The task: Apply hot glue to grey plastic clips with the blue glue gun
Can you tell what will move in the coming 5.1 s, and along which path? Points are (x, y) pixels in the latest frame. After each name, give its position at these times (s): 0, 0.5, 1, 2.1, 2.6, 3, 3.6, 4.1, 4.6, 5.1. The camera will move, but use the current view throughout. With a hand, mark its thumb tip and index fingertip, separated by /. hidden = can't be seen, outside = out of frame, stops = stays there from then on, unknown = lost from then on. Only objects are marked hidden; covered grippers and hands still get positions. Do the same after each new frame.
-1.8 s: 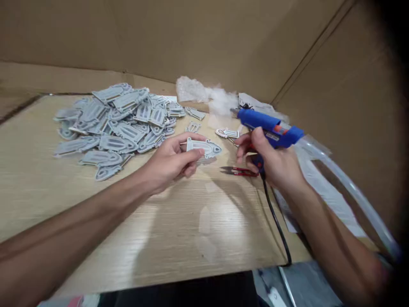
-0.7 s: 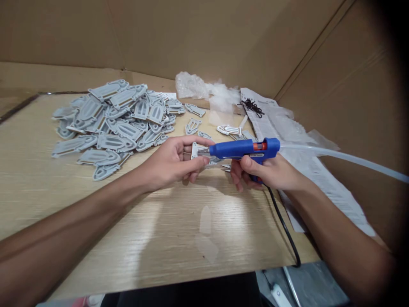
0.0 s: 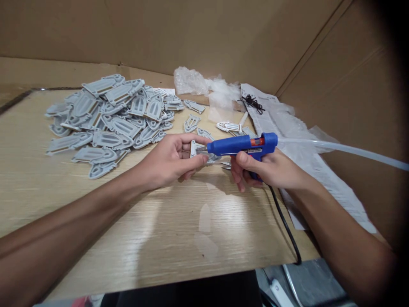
blue hot glue gun: (246, 147) (246, 147) (244, 145) (287, 105) (239, 129) (246, 122) (221, 164) (260, 130) (242, 135) (238, 135)
grey plastic clip: (204, 152) (204, 152) (203, 151) (179, 114) hidden hidden hidden hidden hidden hidden
grey plastic clip: (204, 133) (204, 133) (204, 133) (204, 133) (204, 133) (214, 129) (165, 127) (201, 150) (206, 156) (205, 154)
left hand: (215, 160)/(211, 144) (215, 159)/(213, 146) (216, 158)/(213, 146) (195, 118)/(186, 106) (122, 65)/(123, 88) (199, 132)/(199, 145) (168, 121)/(172, 124) (211, 170)/(213, 165) (213, 172)/(216, 170) (217, 165)/(215, 171)
right hand: (232, 155)/(237, 180) (231, 157)/(251, 183) (233, 152)/(234, 172) (309, 86)/(282, 128) (218, 141)/(229, 140) (213, 138)/(223, 139) (223, 185)/(218, 180) (223, 150)/(227, 147) (213, 155)/(221, 146) (215, 152)/(224, 146)

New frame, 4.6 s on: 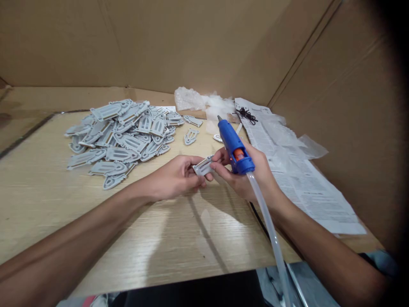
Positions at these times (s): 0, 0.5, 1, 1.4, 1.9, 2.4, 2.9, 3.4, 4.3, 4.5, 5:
blue hot glue gun: (235, 148) (231, 147) (221, 155) (235, 154) (220, 171) (221, 169) (222, 167) (219, 169) (285, 125) (278, 131) (252, 140)
grey plastic clip: (204, 166) (203, 165) (201, 163) (189, 154) (190, 154) (191, 155) (191, 156) (190, 156) (196, 153) (203, 156) (208, 155)
left hand: (211, 180)/(214, 178) (214, 174)/(213, 179) (213, 172)/(212, 179) (201, 163)/(199, 150) (201, 166)/(199, 146) (202, 167)/(202, 148) (203, 165)/(201, 148) (202, 164)/(201, 149) (203, 160)/(196, 149) (211, 162)/(207, 156) (213, 160)/(202, 147)
right hand: (210, 165)/(217, 157) (212, 162)/(219, 157) (208, 163)/(223, 164) (213, 162)/(220, 165) (208, 179)/(211, 182) (206, 178)/(219, 186) (207, 176)/(223, 188) (202, 179)/(209, 180) (262, 120)/(266, 129) (260, 119)/(256, 133) (222, 154)/(226, 151)

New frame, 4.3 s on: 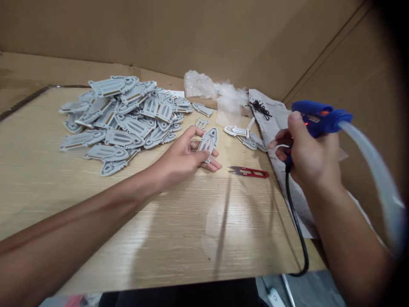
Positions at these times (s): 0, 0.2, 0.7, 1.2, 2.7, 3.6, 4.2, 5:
blue hot glue gun: (314, 119) (308, 125) (276, 133) (266, 139) (259, 157) (259, 157) (251, 164) (284, 130)
grey plastic clip: (208, 143) (216, 148) (222, 146) (219, 144) (211, 147) (211, 149) (212, 149) (219, 162)
left hand: (214, 153)/(206, 139) (223, 155)/(218, 148) (228, 153)/(214, 137) (233, 141)/(230, 141) (217, 125)/(217, 147) (218, 129)/(216, 148) (219, 129)/(217, 149) (230, 141)/(231, 165)
right hand: (288, 112)/(288, 123) (289, 109)/(279, 127) (238, 147)/(241, 144) (235, 153)/(245, 150) (237, 162)/(239, 178) (234, 163)/(236, 175) (223, 171)/(233, 175) (271, 119)/(256, 135)

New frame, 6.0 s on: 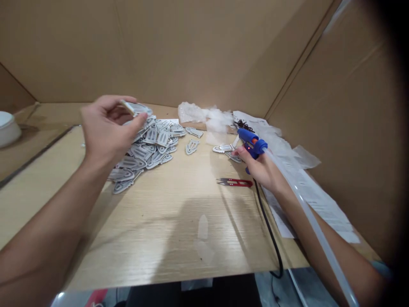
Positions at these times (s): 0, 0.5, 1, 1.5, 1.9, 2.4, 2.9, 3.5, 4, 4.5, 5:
blue hot glue gun: (252, 143) (230, 142) (243, 138) (234, 172) (231, 182) (227, 185) (227, 175) (226, 160) (230, 173) (227, 171) (227, 170)
grey plastic clip: (222, 148) (222, 148) (222, 147) (170, 143) (175, 149) (176, 148) (205, 167) (207, 169) (193, 159) (195, 161) (196, 162)
left hand: (153, 113)/(142, 101) (132, 112)/(122, 106) (210, 167)/(206, 161) (179, 144)/(176, 153) (182, 148)/(179, 156) (181, 148)/(180, 155) (213, 184)/(214, 167) (213, 184)/(217, 172) (202, 166)/(203, 159) stops
right hand: (238, 145)/(235, 153) (228, 155)/(229, 147) (220, 153)/(230, 153) (235, 193)/(231, 187) (238, 197)/(236, 192) (236, 199)/(236, 194) unknown

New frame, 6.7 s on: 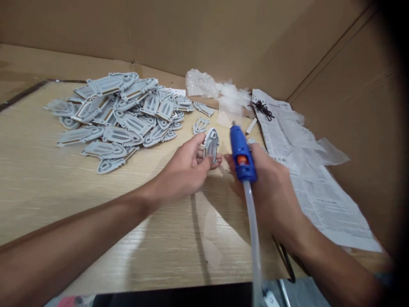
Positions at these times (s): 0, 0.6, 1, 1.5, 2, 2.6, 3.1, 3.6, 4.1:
blue hot glue gun: (241, 153) (292, 128) (279, 134) (282, 134) (290, 135) (277, 140) (281, 140) (276, 140) (271, 142)
grey plastic clip: hidden (220, 146) (220, 146) (222, 147) (223, 146) (226, 148) (227, 148) (227, 148) (232, 147)
right hand: (227, 167)/(236, 168) (288, 108)/(270, 134) (263, 129)/(257, 141) (247, 142)/(242, 145) (248, 147)/(261, 145) (237, 154)/(251, 150) (238, 157)/(251, 147) (238, 156)/(250, 148) (239, 152)/(245, 154)

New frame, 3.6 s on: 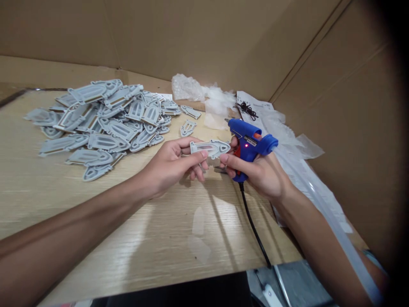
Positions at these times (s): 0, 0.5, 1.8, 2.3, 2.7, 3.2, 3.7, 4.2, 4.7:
blue hot glue gun: (251, 139) (249, 141) (242, 153) (240, 152) (240, 152) (240, 153) (238, 153) (240, 153) (235, 159)
grey plastic clip: (210, 149) (214, 148) (197, 151) (198, 153) stops
left hand: (216, 153)/(210, 154) (219, 159)/(220, 137) (199, 149)/(208, 151) (199, 149)/(208, 152) (200, 151)/(210, 153) (202, 152)/(209, 156) (203, 151)/(208, 157) (203, 151)/(203, 161) (204, 149)/(204, 158)
right hand: (218, 156)/(231, 148) (220, 152)/(228, 153) (233, 147)/(227, 169) (231, 147)/(227, 170) (232, 147)/(227, 170) (231, 148)/(227, 171) (228, 148)/(226, 170) (221, 158)/(227, 177) (207, 166)/(220, 176)

